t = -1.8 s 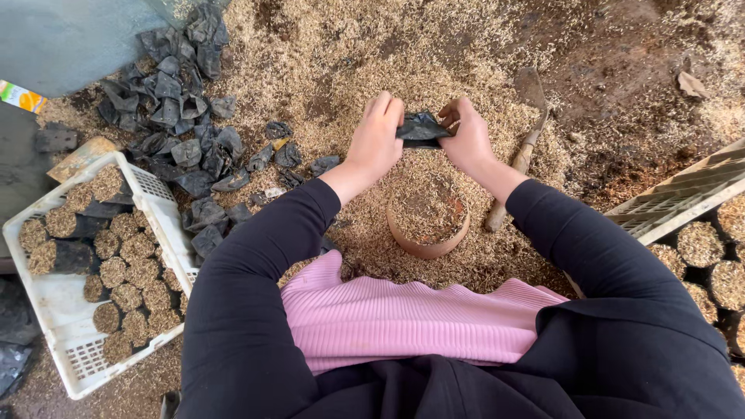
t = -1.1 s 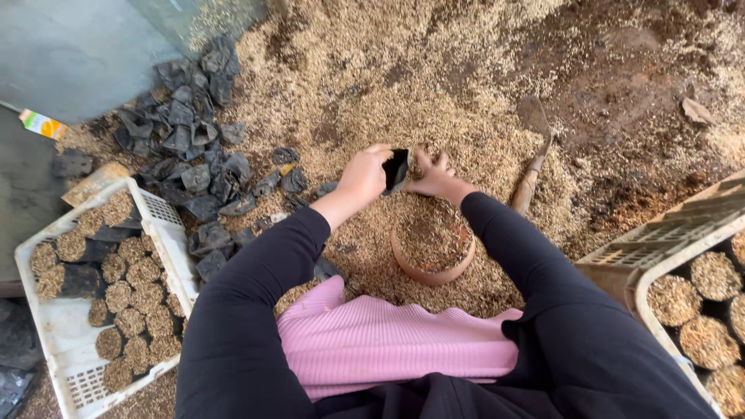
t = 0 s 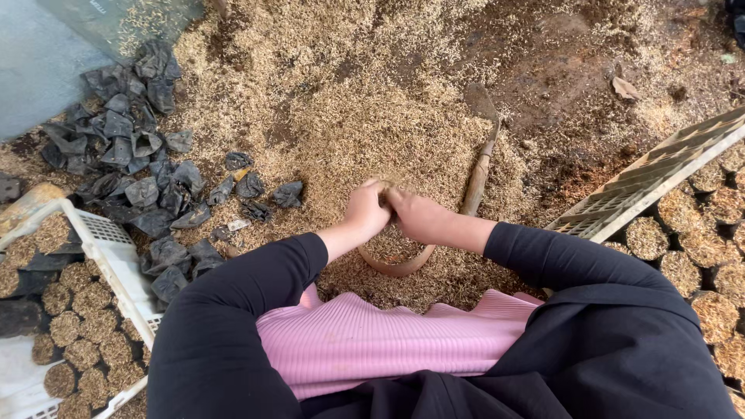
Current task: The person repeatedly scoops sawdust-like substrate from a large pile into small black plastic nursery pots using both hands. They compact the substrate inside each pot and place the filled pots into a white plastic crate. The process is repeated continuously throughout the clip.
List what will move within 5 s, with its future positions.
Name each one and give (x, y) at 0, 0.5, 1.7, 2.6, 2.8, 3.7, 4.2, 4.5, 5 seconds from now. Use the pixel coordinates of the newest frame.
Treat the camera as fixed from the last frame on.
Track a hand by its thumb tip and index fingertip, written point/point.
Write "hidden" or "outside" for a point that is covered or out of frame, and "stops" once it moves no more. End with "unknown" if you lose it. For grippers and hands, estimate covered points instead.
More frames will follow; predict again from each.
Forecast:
black plastic nursery pot: (388, 200) (403, 209) (385, 204) (390, 207) (385, 205) (386, 196) (379, 198) (386, 200) (392, 209)
left hand: (385, 207)/(385, 197) (385, 203)/(396, 196) (388, 214)/(388, 201) (380, 213)/(379, 182) (367, 207)/(382, 188) (380, 222)/(387, 218) (383, 215)/(384, 213) (397, 219)/(398, 217) (405, 224)/(403, 221)
right hand: (398, 213)/(394, 198) (397, 139)/(411, 113) (406, 205)/(391, 197) (397, 201)/(397, 188) (399, 201)/(406, 193) (396, 197)/(400, 183) (401, 212)/(400, 191) (389, 275)/(373, 248) (431, 209)/(425, 207)

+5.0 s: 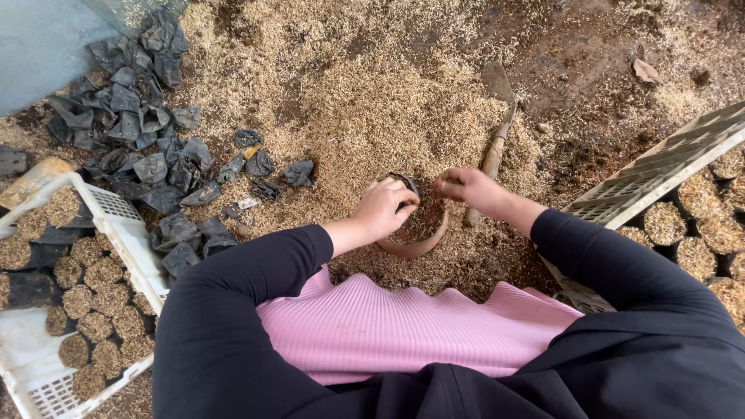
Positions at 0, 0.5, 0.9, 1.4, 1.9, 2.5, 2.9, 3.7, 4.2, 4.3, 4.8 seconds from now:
left hand: (416, 206)/(414, 203) (386, 192)/(393, 186) (380, 187)/(385, 178) (384, 185)/(396, 167) (394, 190)/(397, 172) (388, 199)/(396, 171) (398, 195)/(397, 183) (402, 210)/(401, 201) (388, 184)/(382, 181) (387, 183)/(382, 180) (387, 188)/(383, 189)
right hand: (442, 192)/(436, 189) (392, 165)/(388, 170) (414, 165)/(402, 155) (447, 157)/(447, 157) (408, 191)/(407, 174) (412, 199)/(407, 191) (414, 182)/(418, 179) (423, 165)/(426, 158) (421, 148)/(414, 146) (407, 158)/(405, 154) (406, 204)/(400, 201)

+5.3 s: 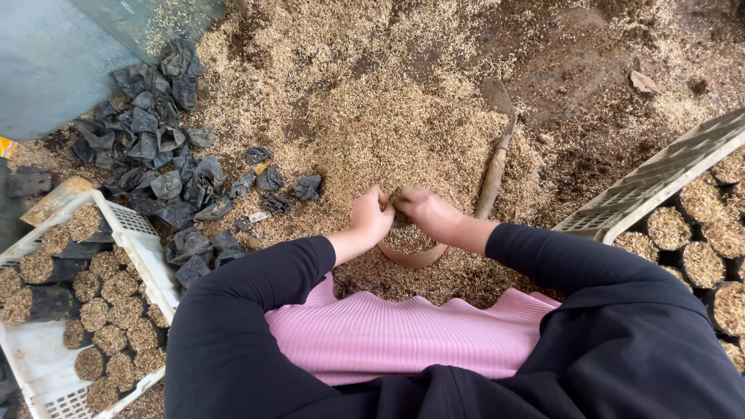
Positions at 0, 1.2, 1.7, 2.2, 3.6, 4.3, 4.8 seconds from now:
left hand: (389, 205)/(386, 204) (396, 220)/(404, 229) (410, 190)/(405, 182) (396, 197)/(391, 188) (387, 205)/(385, 201) (388, 208)/(384, 205) (401, 195)/(400, 190)
right hand: (407, 215)/(401, 207) (409, 223)/(399, 219) (417, 178)/(422, 170) (415, 183)/(409, 176) (411, 201)/(403, 196) (403, 228)/(395, 222) (414, 194)/(408, 193)

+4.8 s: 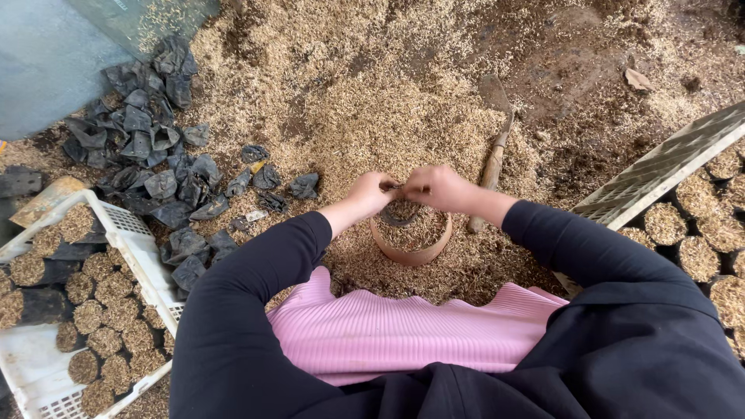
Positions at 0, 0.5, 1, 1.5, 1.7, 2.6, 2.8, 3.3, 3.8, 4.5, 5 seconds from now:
left hand: (399, 193)/(397, 188) (391, 196)/(380, 199) (387, 194)/(390, 194) (390, 200)/(387, 203) (389, 201)/(388, 203) (387, 228)/(393, 215) (387, 228)/(397, 223) (388, 227)/(390, 226) (395, 227)/(388, 222) (397, 199)/(393, 200) (393, 194)/(386, 195)
right hand: (412, 191)/(406, 191) (404, 177)/(403, 173) (407, 194)/(398, 185) (417, 223)/(401, 215) (410, 219)/(400, 213) (409, 210)/(401, 203) (412, 206)/(403, 196) (409, 221)/(408, 218) (422, 182)/(412, 184) (385, 173)/(386, 163) (409, 188)/(401, 181)

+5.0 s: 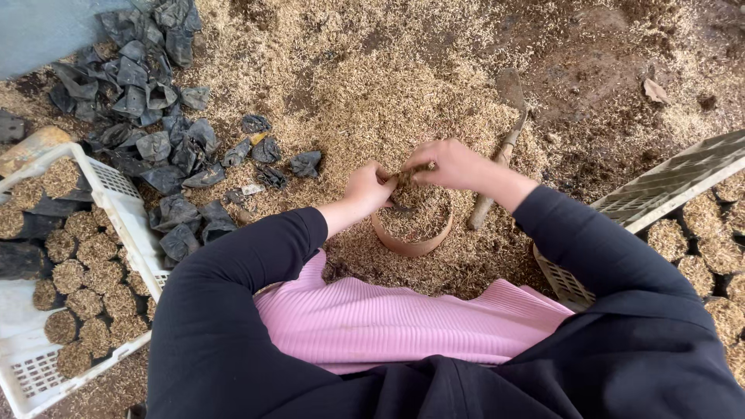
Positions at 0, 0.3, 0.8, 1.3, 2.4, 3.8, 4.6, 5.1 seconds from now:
black plastic nursery pot: (403, 192) (402, 199) (402, 201) (397, 201) (403, 196) (405, 197) (391, 192) (542, 148)
left hand: (394, 180)/(388, 181) (394, 184)/(391, 188) (397, 181)/(387, 191) (391, 182)/(390, 194) (391, 181)/(390, 178) (394, 209)/(401, 205) (381, 179)/(377, 178) (465, 119)/(450, 137)
right hand: (412, 177)/(405, 168) (414, 196)/(402, 192) (416, 203)/(406, 195) (408, 200)/(402, 196) (413, 198)/(402, 193) (414, 187)/(402, 186) (393, 182)/(398, 178) (555, 135)/(557, 151)

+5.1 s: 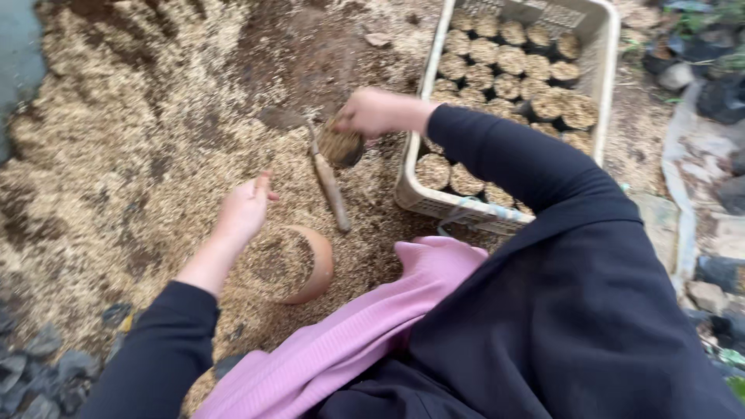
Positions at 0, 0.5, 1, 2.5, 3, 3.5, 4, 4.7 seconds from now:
black plastic nursery pot: (341, 143) (502, 88) (534, 96) hidden hidden hidden hidden hidden
crumpled black plastic nursery pot: hidden hidden hidden outside (136, 415) (211, 406) stops
bunch of empty black nursery pots: hidden hidden hidden hidden hidden (183, 410) outside (210, 388)
left hand: (265, 177)/(275, 193) (265, 256)/(263, 251) (263, 277)/(260, 272) (200, 418)/(175, 413) (173, 394)/(174, 389) (196, 400)/outside outside (252, 398)/(244, 384)
right hand: (338, 129)/(353, 135) (507, 70)/(511, 89) (522, 92)/(537, 93) (361, 242)/(348, 245) (345, 243)/(335, 246) (371, 244)/(365, 246) (370, 241)/(368, 239) (367, 242)/(365, 237)

